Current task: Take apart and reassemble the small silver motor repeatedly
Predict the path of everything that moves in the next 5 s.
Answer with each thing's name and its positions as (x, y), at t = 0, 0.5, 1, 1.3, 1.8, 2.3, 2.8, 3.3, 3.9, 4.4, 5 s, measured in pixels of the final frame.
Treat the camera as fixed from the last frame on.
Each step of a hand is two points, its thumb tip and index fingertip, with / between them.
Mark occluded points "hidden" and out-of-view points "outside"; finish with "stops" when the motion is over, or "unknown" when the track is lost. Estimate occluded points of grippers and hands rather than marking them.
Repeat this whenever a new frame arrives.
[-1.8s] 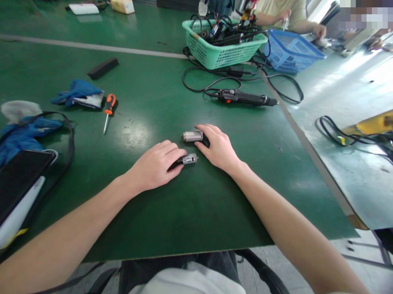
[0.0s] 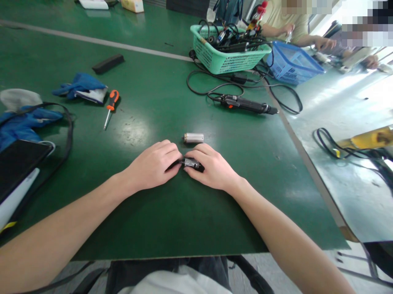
small silver motor with dark slots: (192, 163) (194, 161) (194, 161) (194, 162) (194, 162) (193, 162) (193, 161) (192, 161) (233, 148) (271, 140) (280, 141)
right hand: (187, 167)/(185, 161) (191, 166)/(187, 160) (192, 166)/(187, 159) (191, 165)/(187, 159) (191, 166)/(186, 160) (191, 166)/(186, 160) (190, 166)/(186, 160) (191, 166)/(183, 160) (230, 149)/(224, 146) (269, 143)/(263, 139) (198, 143)/(193, 129)

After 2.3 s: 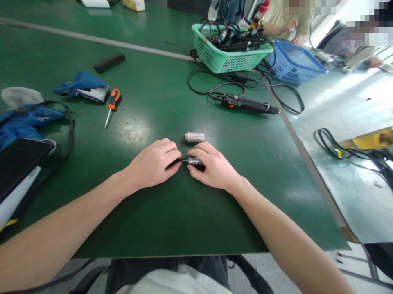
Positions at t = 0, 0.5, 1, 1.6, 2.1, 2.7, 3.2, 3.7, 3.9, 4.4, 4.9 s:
small silver motor with dark slots: (194, 161) (194, 160) (192, 160) (234, 148) (273, 140) (281, 141) stops
smooth silver cylindrical motor: (195, 137) (195, 137) (195, 137) (195, 137) (195, 137) (195, 137) (198, 159) (194, 158) stops
right hand: (191, 165)/(186, 159) (191, 165)/(186, 160) (191, 165)/(184, 159) (230, 149)/(225, 146) (270, 143)/(265, 139) (198, 142)/(194, 128) (199, 165)/(194, 157) (195, 165)/(190, 156) (191, 166)/(189, 155) (189, 165)/(187, 157) (190, 166)/(185, 157)

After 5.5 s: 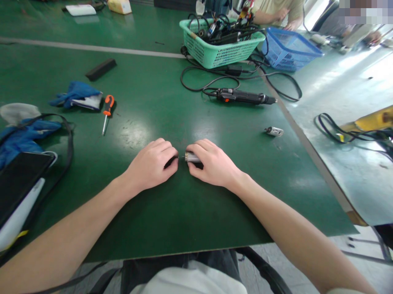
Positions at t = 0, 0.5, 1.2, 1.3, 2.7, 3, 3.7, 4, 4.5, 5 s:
small silver motor with dark slots: (275, 131) (275, 131) (275, 131) (275, 131) (275, 131) hidden hidden hidden (193, 144) (197, 146)
smooth silver cylindrical motor: (192, 157) (193, 156) (192, 157) (192, 157) hidden hidden hidden hidden (193, 138) (195, 137)
left hand: (176, 158)/(174, 161) (176, 158)/(175, 161) (179, 160)/(178, 161) (179, 161)/(178, 161) (181, 161)/(173, 161) (180, 160)/(174, 160) (180, 160)/(174, 160) (177, 158)/(174, 159) (173, 156)/(176, 148) (175, 156)/(177, 152)
right hand: (192, 162)/(186, 155) (192, 162)/(186, 154) (192, 163)/(185, 156) (192, 163)/(184, 156) (213, 142)/(203, 144) (247, 114)/(242, 113) (243, 126)/(235, 122) (198, 138)/(189, 133) (193, 149)/(191, 136) (197, 152)/(194, 144)

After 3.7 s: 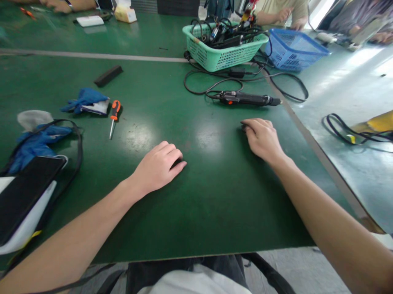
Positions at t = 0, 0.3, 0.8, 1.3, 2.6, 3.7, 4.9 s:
small silver motor with dark slots: hidden hidden (198, 149) (202, 151) (198, 165) stops
smooth silver cylindrical motor: hidden hidden (198, 142) (200, 141) (201, 134) stops
left hand: (185, 163)/(179, 163) (182, 161)/(179, 162) (178, 160)/(181, 152) (180, 159)/(182, 155) (184, 166)/(191, 162) (185, 167)/(185, 166) (186, 168)/(187, 166)
right hand: (248, 129)/(239, 124) (202, 141)/(194, 136) (198, 153)/(196, 140) (202, 155)/(198, 147) (193, 171)/(195, 167) (193, 170)/(194, 165) (193, 170)/(192, 165)

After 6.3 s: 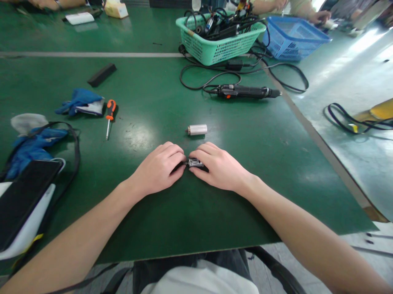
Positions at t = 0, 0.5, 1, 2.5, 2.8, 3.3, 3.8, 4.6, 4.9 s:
small silver motor with dark slots: (195, 163) (196, 163) (197, 162) (193, 164) (192, 165) (267, 122) stops
smooth silver cylindrical motor: (198, 129) (198, 129) (198, 129) (198, 129) (198, 129) (198, 129) (198, 129) (195, 155) (195, 157)
left hand: (184, 165)/(184, 165) (183, 164)/(184, 165) (183, 165)/(183, 165) (187, 165)/(183, 163) (188, 168)/(181, 164) (187, 166)/(182, 165) (186, 165)/(182, 165) (181, 161)/(182, 154) (182, 161)/(182, 157)
right hand: (192, 167)/(190, 162) (193, 167)/(191, 162) (195, 166)/(191, 161) (194, 167)/(186, 162) (199, 166)/(192, 164) (263, 126)/(256, 123) (255, 120)/(254, 108) (204, 158)/(197, 151) (200, 164)/(193, 154)

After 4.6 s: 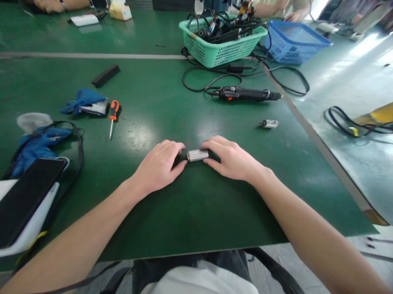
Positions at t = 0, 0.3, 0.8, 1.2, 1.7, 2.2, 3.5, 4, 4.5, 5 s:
smooth silver cylindrical motor: (198, 155) (197, 157) (196, 161) stops
left hand: (184, 161)/(184, 154) (184, 161)/(185, 157) (189, 164)/(185, 162) stops
right hand: (206, 158)/(200, 151) (202, 164)/(196, 154) (194, 166)/(189, 158) stops

